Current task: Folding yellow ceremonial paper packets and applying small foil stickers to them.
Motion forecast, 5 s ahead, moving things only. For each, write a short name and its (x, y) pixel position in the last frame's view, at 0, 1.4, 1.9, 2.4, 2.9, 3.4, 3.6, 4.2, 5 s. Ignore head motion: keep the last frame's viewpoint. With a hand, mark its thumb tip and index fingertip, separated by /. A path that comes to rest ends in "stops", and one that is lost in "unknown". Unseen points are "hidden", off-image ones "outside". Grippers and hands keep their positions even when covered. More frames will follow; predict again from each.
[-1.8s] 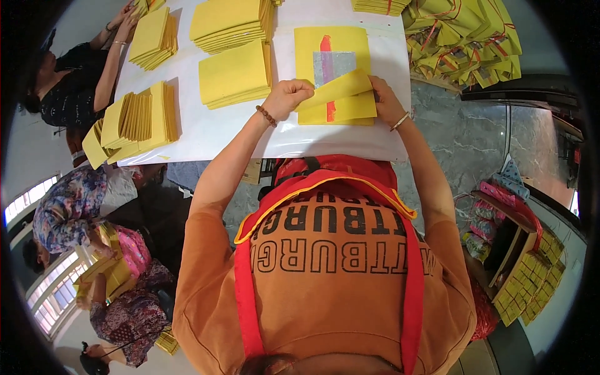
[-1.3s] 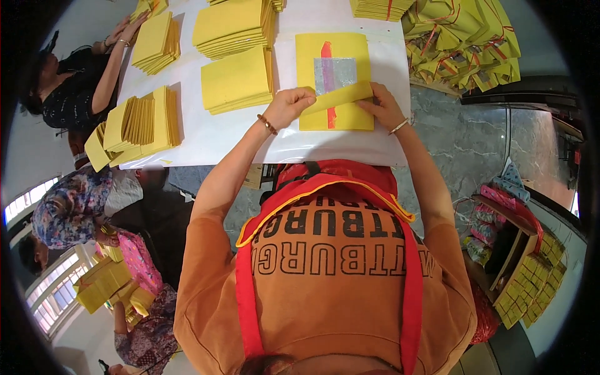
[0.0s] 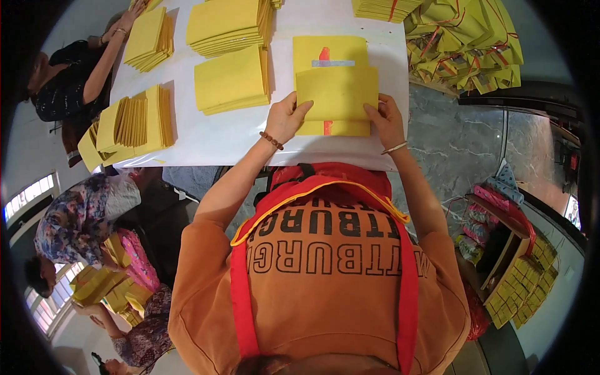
yellow ceremonial paper packet: (336, 93) (336, 93) (335, 91) (333, 91) (338, 93) (229, 82) (228, 76) (236, 80) (230, 77)
left hand: (309, 104)/(306, 101) (354, 112)/(356, 86) (343, 109)/(350, 88) (340, 117)/(336, 77) (337, 108)/(348, 89) (226, 98)/(235, 73) (228, 92)/(239, 65) (250, 104)/(251, 77) (301, 121)/(302, 99)
right hand: (365, 106)/(367, 97) (367, 106)/(365, 98) (339, 105)/(348, 79) (334, 103)/(339, 81) (386, 85)/(391, 66) (385, 106)/(385, 96) (378, 106)/(377, 95) (378, 105)/(375, 96) (357, 110)/(358, 99)

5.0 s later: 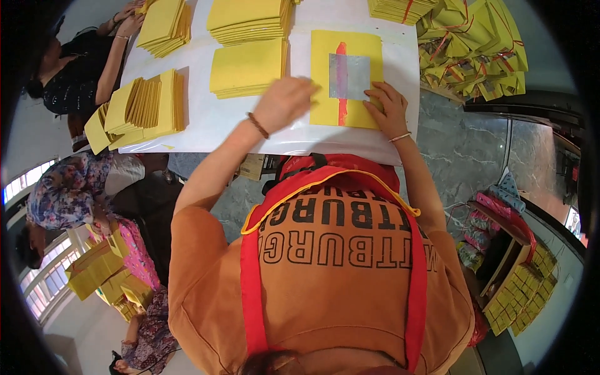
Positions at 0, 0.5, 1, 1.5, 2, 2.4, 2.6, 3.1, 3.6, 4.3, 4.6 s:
yellow ceremonial paper packet: (348, 77) (345, 78) (345, 77) (345, 78) (345, 80) (346, 85) (345, 84) (345, 76) (348, 93) stops
left hand: (313, 110)/(315, 89) (329, 116)/(328, 111) (327, 111)/(325, 111) (324, 103)/(322, 106) (323, 101)/(323, 103) (322, 100)/(323, 104) (320, 100)/(321, 103) (304, 100)/(320, 85) (312, 107)/(332, 98) (321, 91)/(318, 84) (321, 91)/(306, 69)
right hand: (366, 105)/(368, 94) (373, 97)/(368, 94) (379, 93)/(368, 95) (369, 119)/(370, 92) (366, 114)/(370, 89) (367, 111)/(373, 84) (369, 108)/(373, 83) (372, 102)/(369, 92) (377, 113)/(373, 103) (371, 100)/(376, 89) (372, 102)/(374, 92)

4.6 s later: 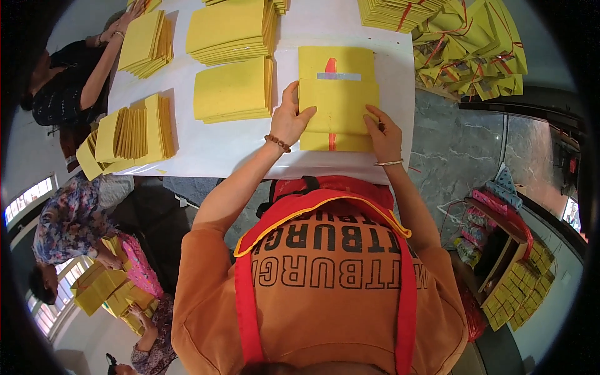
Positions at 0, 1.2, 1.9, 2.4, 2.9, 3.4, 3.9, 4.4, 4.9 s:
yellow ceremonial paper packet: (338, 106) (336, 107) (335, 104) (338, 105) (227, 88) (233, 86) (233, 91) (233, 93) (229, 90)
left hand: (312, 109)/(295, 85) (351, 128)/(356, 103) (334, 130)/(335, 94) (337, 128)/(346, 106) (226, 103)/(233, 78) (238, 107)/(241, 83) (248, 112)/(244, 89) (247, 112)/(243, 88) (245, 98)/(236, 79)
right hand: (365, 120)/(367, 108) (360, 121)/(369, 101) (332, 125)/(340, 97) (368, 103)/(368, 81) (390, 113)/(391, 99) (376, 131)/(385, 114) (370, 136)/(388, 117) (370, 134)/(386, 115) (376, 132)/(389, 114)

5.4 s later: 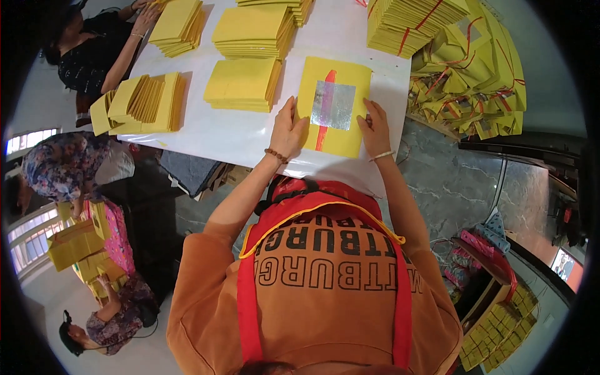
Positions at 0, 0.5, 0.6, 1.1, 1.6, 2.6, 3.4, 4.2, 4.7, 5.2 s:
left hand: (304, 121)/(293, 101) (305, 122)/(291, 104) (310, 129)/(296, 105) (308, 151)/(313, 127) (312, 142)/(312, 135) (309, 130)/(307, 133) (304, 102)/(307, 101) (303, 118)/(298, 121) (306, 110)/(297, 115) (342, 124)/(347, 102)
right hand: (359, 117)/(367, 98) (354, 114)/(357, 98) (354, 114)/(357, 98) (357, 113)/(357, 100) (347, 132)/(347, 127) (362, 122)/(349, 122) (356, 119)/(356, 110) (357, 135)/(359, 131) (357, 127)/(361, 117) (357, 127)/(362, 117)

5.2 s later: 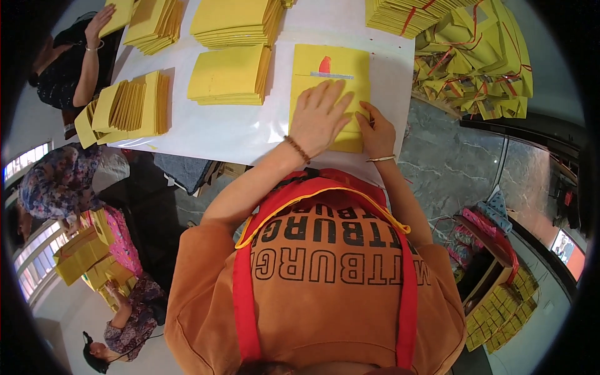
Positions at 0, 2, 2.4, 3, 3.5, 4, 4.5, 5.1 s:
yellow ceremonial paper packet: (330, 103) (225, 64) (229, 70) (229, 72) (221, 72) stops
yellow ceremonial paper packet: hidden (327, 96) (327, 96) (327, 96) (327, 96) (328, 96) (329, 97) (331, 119)
left hand: (342, 115)/(347, 91) (218, 79)/(228, 56) (219, 88)/(232, 65) (233, 96)/(234, 67) (302, 146)/(310, 129) (301, 126)/(301, 121) (299, 103)/(302, 104) (293, 136)/(303, 126)
right hand: (358, 115)/(362, 103) (385, 103)/(391, 85) (363, 112)/(362, 98) (341, 124)/(342, 105) (340, 122)/(341, 104) (359, 109)/(344, 102) (349, 115)/(350, 97) (357, 145)/(355, 134)

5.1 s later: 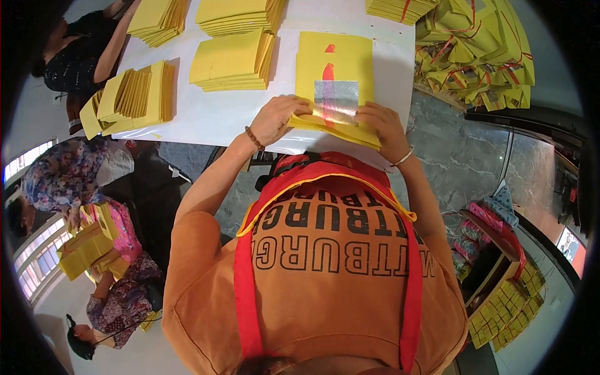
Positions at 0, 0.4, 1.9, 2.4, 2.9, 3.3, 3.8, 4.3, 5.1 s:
yellow ceremonial paper packet: (336, 101) (336, 84) (336, 84) (335, 85) (336, 80) (224, 51) (233, 60) (232, 56) (225, 55)
left hand: (298, 119)/(308, 109) (305, 90)/(298, 91) (341, 99)/(345, 74) (335, 114)/(338, 78) (337, 93)/(346, 73) (218, 65)/(228, 43) (242, 85)/(241, 58) (239, 78)/(236, 54) (315, 123)/(315, 116)
right hand: (362, 128)/(360, 117) (357, 100)/(361, 97) (335, 92)/(341, 66) (335, 90)/(339, 67) (380, 61)/(383, 47) (389, 88)/(388, 78) (372, 99)/(372, 88) (345, 103)/(347, 81) (356, 96)/(356, 81)

